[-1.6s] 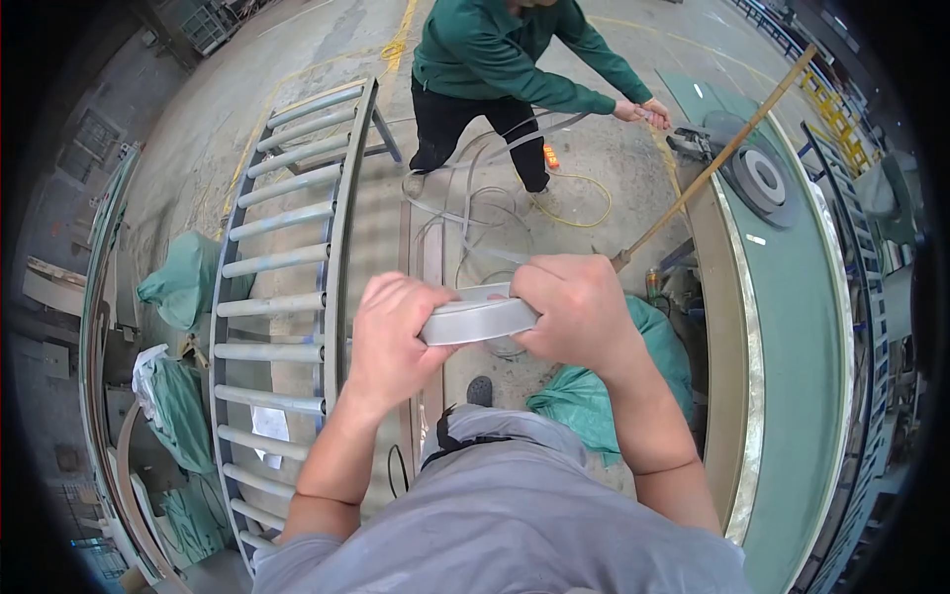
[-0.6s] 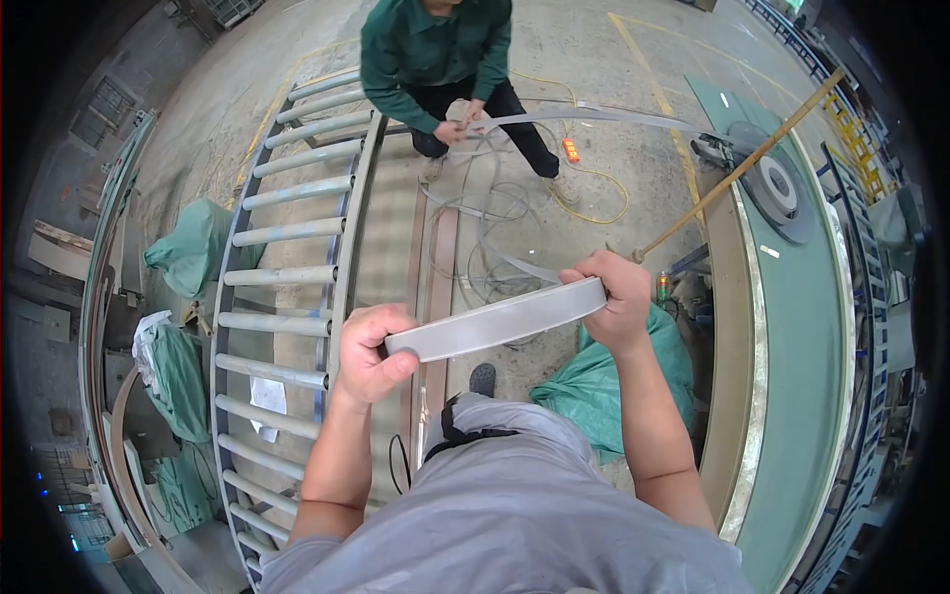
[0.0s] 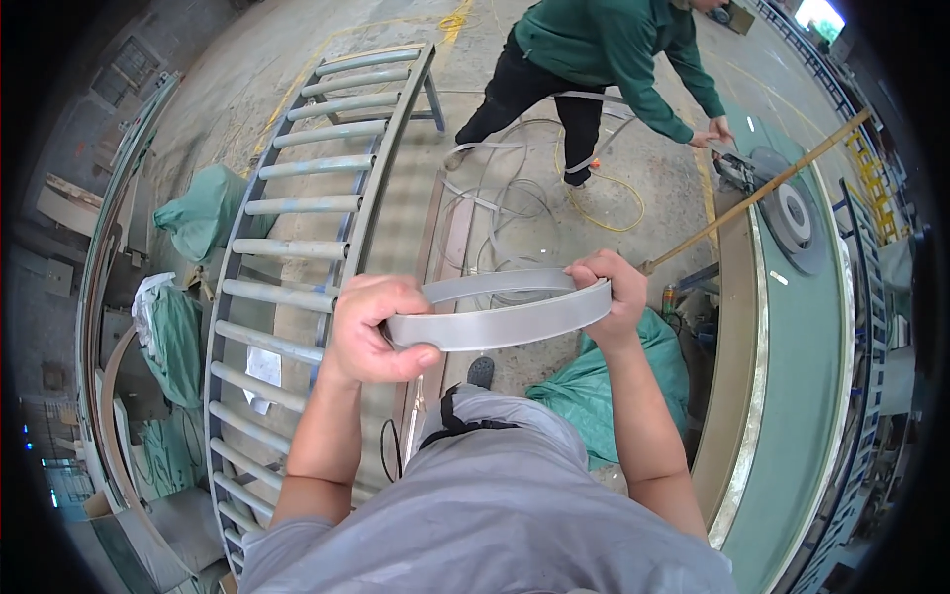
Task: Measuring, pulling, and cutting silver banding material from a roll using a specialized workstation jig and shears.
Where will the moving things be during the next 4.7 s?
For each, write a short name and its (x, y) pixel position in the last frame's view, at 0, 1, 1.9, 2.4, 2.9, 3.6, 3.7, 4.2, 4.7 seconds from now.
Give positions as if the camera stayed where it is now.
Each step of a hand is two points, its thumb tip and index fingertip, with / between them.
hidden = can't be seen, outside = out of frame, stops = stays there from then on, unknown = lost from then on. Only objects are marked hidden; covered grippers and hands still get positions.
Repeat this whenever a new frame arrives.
coil of silver banding: (499, 307) (470, 338) (487, 360) (487, 357) (488, 370) (419, 388) (437, 371) (469, 373) (497, 374)
left hand: (442, 359)/(423, 317) (380, 374)/(375, 317) (488, 404)/(471, 333) (446, 395)/(412, 345) (444, 406)/(410, 365) (380, 452)/(349, 394) (407, 412)/(362, 367) (421, 411)/(393, 344) (465, 419)/(436, 381)
right hand: (570, 268)/(580, 275) (531, 338)/(541, 309) (499, 356)/(523, 351) (543, 367)/(553, 344) (537, 354)/(562, 342) (475, 392)/(500, 382) (469, 392)/(493, 385) (532, 369)/(553, 355) (533, 361)/(552, 338)

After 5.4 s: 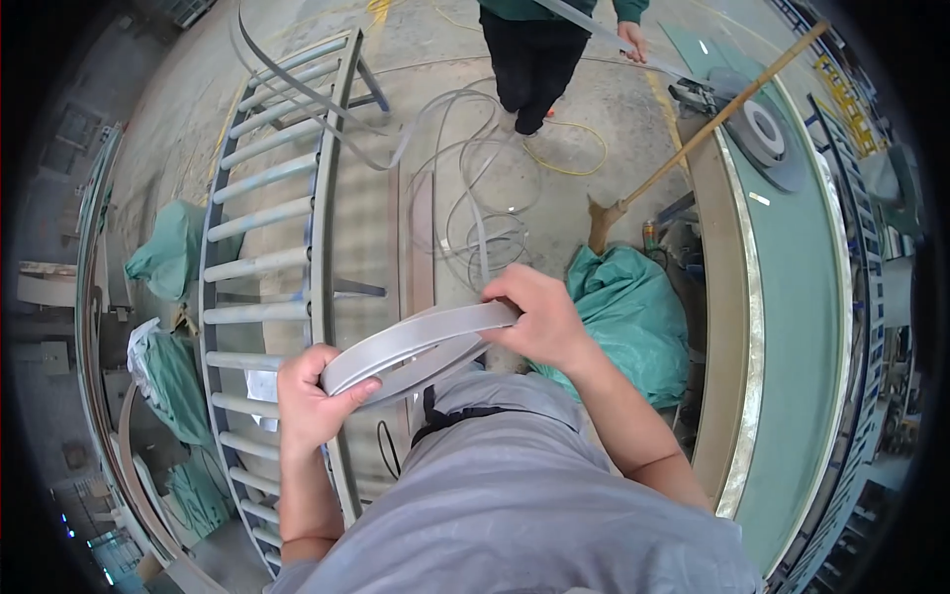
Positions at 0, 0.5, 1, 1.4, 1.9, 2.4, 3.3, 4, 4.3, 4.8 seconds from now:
coil of silver banding: (420, 353) (448, 354) (443, 359) (440, 346) (455, 356) (470, 343) (439, 342) (460, 338) (457, 337) (453, 355)
left hand: (378, 384)/(342, 376) (408, 404)/(380, 349) (387, 416)/(358, 375) (432, 364)/(404, 348) (466, 389)/(434, 340) (458, 376)/(423, 349) (400, 390)/(373, 354) (454, 393)/(422, 357) (464, 378)/(431, 356) (442, 379)/(416, 364)
right hand: (487, 344)/(483, 296) (498, 352)/(503, 329) (496, 341)/(523, 329) (469, 348)/(481, 335) (482, 354)/(499, 335) (495, 332)/(513, 309) (504, 349)/(511, 324) (492, 341)/(506, 324) (475, 352)/(491, 339) (473, 366)/(498, 363)

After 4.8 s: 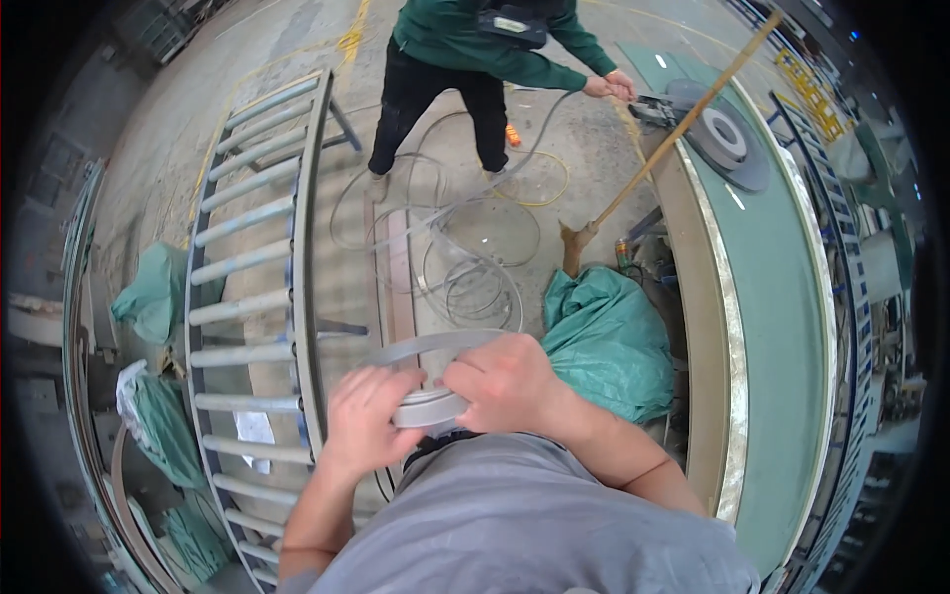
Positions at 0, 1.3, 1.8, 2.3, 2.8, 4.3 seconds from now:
coil of silver banding: (433, 380) (420, 368) (422, 396) (408, 402) (393, 393) (420, 397)
left hand: (424, 404)/(399, 391) (412, 431)/(365, 377) (398, 461)/(363, 421) (390, 453)/(346, 418) (418, 426)/(370, 393) (431, 418)/(384, 395)
right hand: (453, 390)/(475, 385) (464, 371)/(474, 358) (467, 388)/(479, 371) (438, 393)/(450, 359) (425, 401)/(428, 369) (446, 398)/(463, 379)

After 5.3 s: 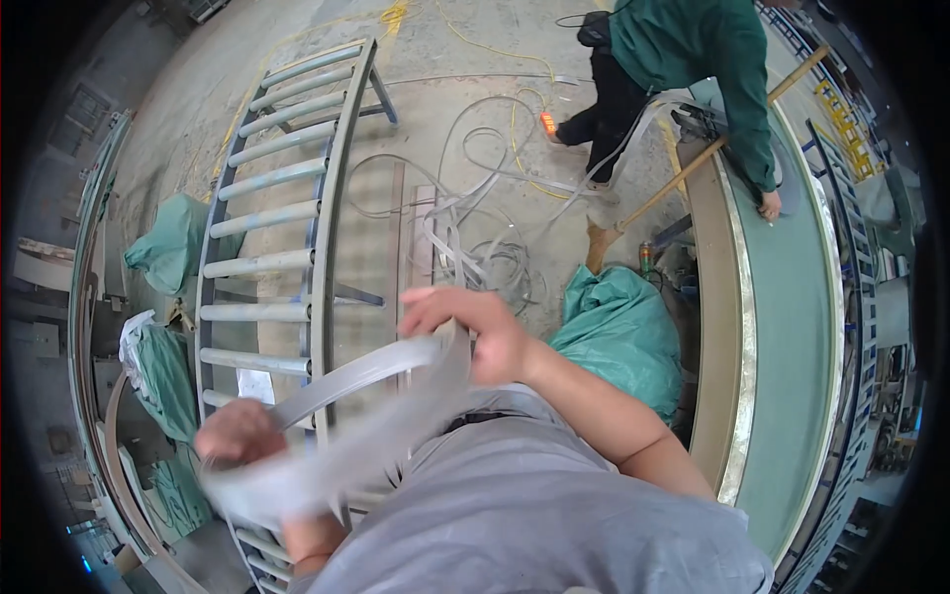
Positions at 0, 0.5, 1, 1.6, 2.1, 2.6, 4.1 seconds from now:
coil of silver banding: (341, 423) (405, 351) (446, 351) (198, 482) (181, 565) (230, 545) (382, 298)
left hand: (218, 475)/(228, 435) (331, 402)/(321, 319) (403, 423)/(345, 398) (139, 535)/(119, 515) unknown
right hand: (434, 362)/(430, 327) (464, 365)/(444, 320) (498, 348)/(510, 259) (307, 441)/(306, 389) (259, 528)/(225, 475) (409, 371)/(401, 330) (402, 286)/(395, 264)

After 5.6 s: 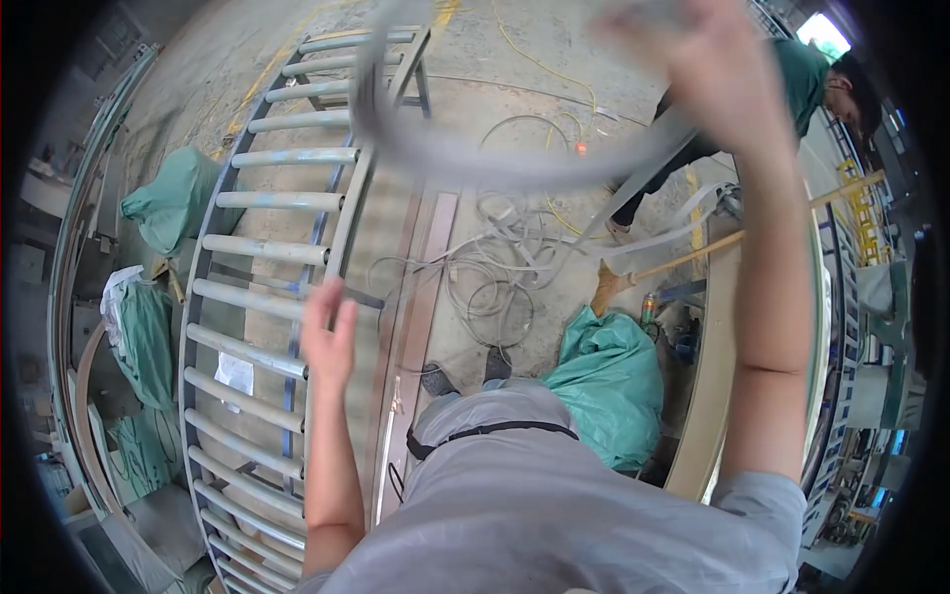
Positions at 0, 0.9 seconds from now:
coil of silver banding: (520, 89) (413, 334)
left hand: (356, 307)/(332, 281) (368, 405)/(355, 382)
right hand: (627, 42)/(627, 31) (474, 293)/(481, 277)

